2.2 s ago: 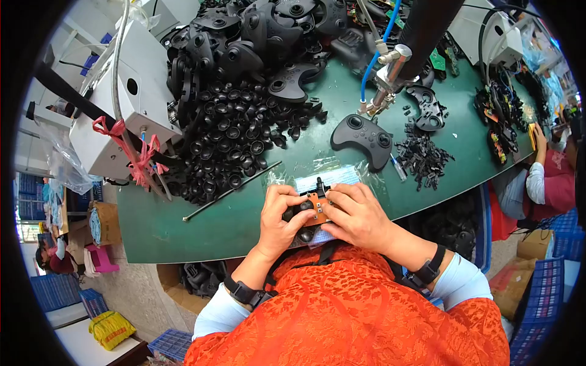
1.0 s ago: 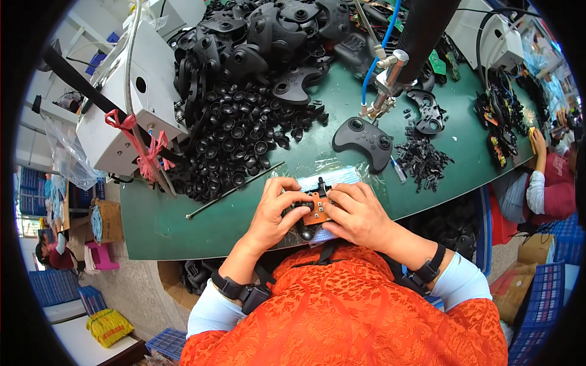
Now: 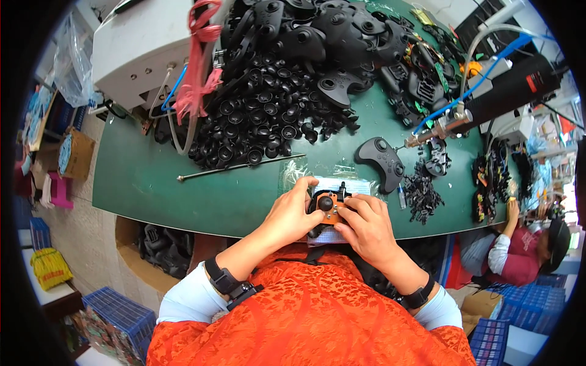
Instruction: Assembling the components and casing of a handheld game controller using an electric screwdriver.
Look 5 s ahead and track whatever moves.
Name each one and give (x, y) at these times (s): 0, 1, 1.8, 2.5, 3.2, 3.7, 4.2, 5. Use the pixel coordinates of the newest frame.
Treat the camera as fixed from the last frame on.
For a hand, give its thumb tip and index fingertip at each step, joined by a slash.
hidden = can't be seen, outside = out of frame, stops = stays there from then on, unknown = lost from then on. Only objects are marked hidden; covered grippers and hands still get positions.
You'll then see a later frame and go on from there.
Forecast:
left hand: (321, 210)/(313, 184) (337, 212)/(334, 184) (343, 211)/(337, 186) (343, 212)/(337, 186) (340, 216)/(336, 187) (337, 217)/(337, 187) (336, 216)/(335, 188) (332, 217)/(333, 187)
right hand: (338, 229)/(341, 209) (341, 212)/(333, 196) (347, 210)/(343, 197) (342, 210)/(336, 197) (340, 213)/(346, 204) (336, 212)/(345, 204) (333, 208)/(344, 204) (337, 213)/(334, 200)

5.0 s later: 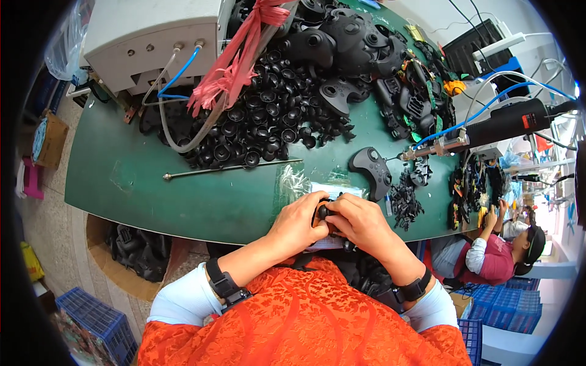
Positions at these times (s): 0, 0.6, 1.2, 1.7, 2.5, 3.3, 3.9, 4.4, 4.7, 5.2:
controller base with orange circuit board: (325, 216) (310, 212) (302, 211) (298, 210) (303, 211) (320, 216) (323, 212) (318, 213) (320, 214) (328, 216)
black controller top shell: (373, 168) (373, 168) (373, 168) (373, 168) (373, 168) (373, 168) (366, 164) (366, 180) (381, 186) (370, 187)
left hand: (323, 222)/(325, 193) (316, 220)/(317, 193) (306, 220)/(312, 194) (304, 218)/(308, 193) (305, 219)/(311, 196) (316, 222)/(317, 194) (306, 214)/(305, 188) (300, 214)/(301, 192) (298, 218)/(300, 190) (308, 217)/(315, 193)
right hand: (331, 219)/(329, 206) (320, 220)/(320, 210) (306, 217)/(315, 206) (302, 217)/(307, 199) (311, 222)/(320, 211) (326, 220)/(334, 202) (364, 185)/(384, 164) (371, 199)/(378, 177) (380, 209)/(384, 185) (368, 210)/(386, 190)

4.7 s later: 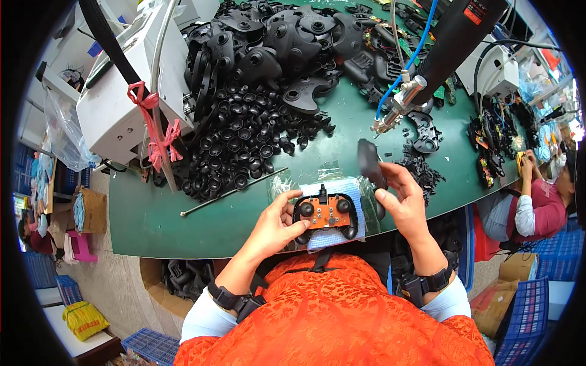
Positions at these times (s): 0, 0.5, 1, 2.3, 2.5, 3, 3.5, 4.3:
controller base with orange circuit board: (325, 212) (326, 213) (328, 212) (315, 213) (314, 213) (312, 214) stops
left hand: (303, 222)/(300, 195) (306, 219)/(307, 195) (313, 222)/(304, 193) (321, 217)/(311, 194) (320, 216)/(310, 193) (320, 218)/(310, 194) stops
right hand: (375, 194)/(378, 166) (370, 197)/(384, 170) (349, 203)/(352, 187) (322, 214)/(316, 204) (321, 214)/(318, 205) (320, 216)/(315, 206) (320, 217)/(315, 207) (311, 217)/(313, 204)

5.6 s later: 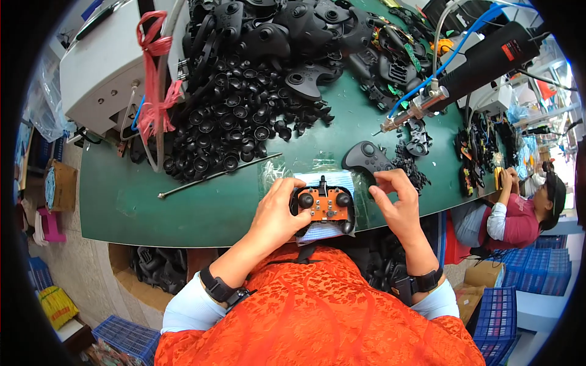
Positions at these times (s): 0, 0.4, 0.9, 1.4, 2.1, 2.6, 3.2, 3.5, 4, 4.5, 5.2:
controller base with orange circuit board: (324, 206) (322, 206) (320, 207) (320, 207) (310, 206) (320, 214) (321, 211) (315, 209) (313, 208) (319, 211) (313, 214)
black controller top shell: (370, 160) (370, 160) (370, 160) (378, 163) (334, 202) (321, 209) (323, 206) (318, 205) (315, 211) (322, 215) (316, 215)
left hand: (306, 210)/(300, 186) (303, 211)/(299, 187) (302, 213)/(297, 190) (300, 212)/(297, 187) (299, 222)/(294, 184) (301, 225)/(292, 188) (300, 221)/(297, 189) (297, 222)/(296, 186) (307, 214)/(309, 185) (318, 213)/(323, 199) (308, 196)/(313, 192)
right hand: (371, 188)/(378, 174) (346, 210)/(348, 190) (359, 194)/(369, 170) (382, 176)/(392, 149) (346, 223)/(349, 179) (333, 228)/(329, 189) (340, 222)/(355, 181) (332, 223)/(339, 197) (327, 229)/(332, 204) (328, 229)/(331, 197) (328, 226)/(330, 203)

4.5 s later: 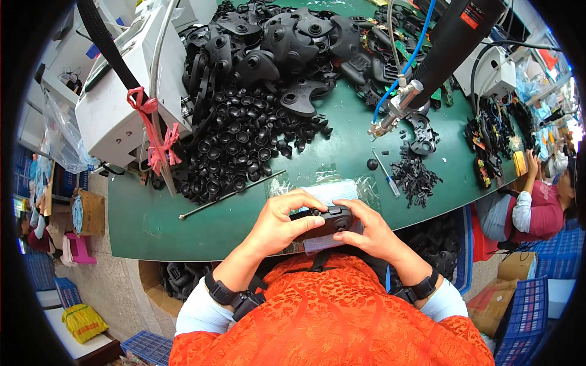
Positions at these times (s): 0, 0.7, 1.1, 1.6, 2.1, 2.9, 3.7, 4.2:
controller base with orange circuit board: (323, 221) (319, 223) (324, 212) (320, 216) stops
black controller top shell: (323, 224) (319, 224) (324, 212) (320, 221) (320, 221) (318, 213) hidden hidden
black electric screwdriver: (449, 49) (449, 49) (449, 49) (449, 49) (449, 49) (449, 49) (449, 49) (466, 85)
left hand: (321, 222)/(325, 209) (311, 207)/(316, 203) (306, 233)/(304, 204) (308, 232)/(305, 196) (313, 224)/(314, 206) (305, 205)/(310, 198) (317, 228)/(330, 211) (338, 236)/(331, 199)
right hand: (335, 237)/(336, 206) (335, 235)/(336, 212) (346, 224)/(344, 208) (343, 232)/(342, 207) (341, 232)/(338, 209) (346, 214)/(342, 197) (431, 105)/(446, 73) (449, 106)/(418, 30)

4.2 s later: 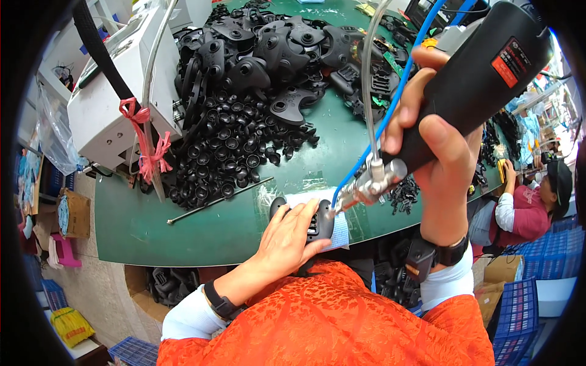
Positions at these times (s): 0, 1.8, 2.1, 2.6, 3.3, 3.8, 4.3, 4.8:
black electric screwdriver: (453, 102) (421, 102) (408, 106) (430, 87) (254, 91) (283, 93) (478, 120) (428, 141)
left hand: (325, 242)/(319, 206) (311, 243)/(325, 215) (311, 243)/(325, 214) (318, 238)/(328, 214) (321, 238)/(329, 215) (322, 238)/(329, 214) (312, 233)/(323, 215) (306, 233)/(318, 216)
right hand: (437, 122)/(411, 48) (398, 77)/(396, 46) (381, 92)/(386, 59) (398, 52)/(394, 17) (218, 80)/(233, 39) (247, 112)/(256, 75) (478, 80)/(461, 39) (415, 125)/(405, 71)

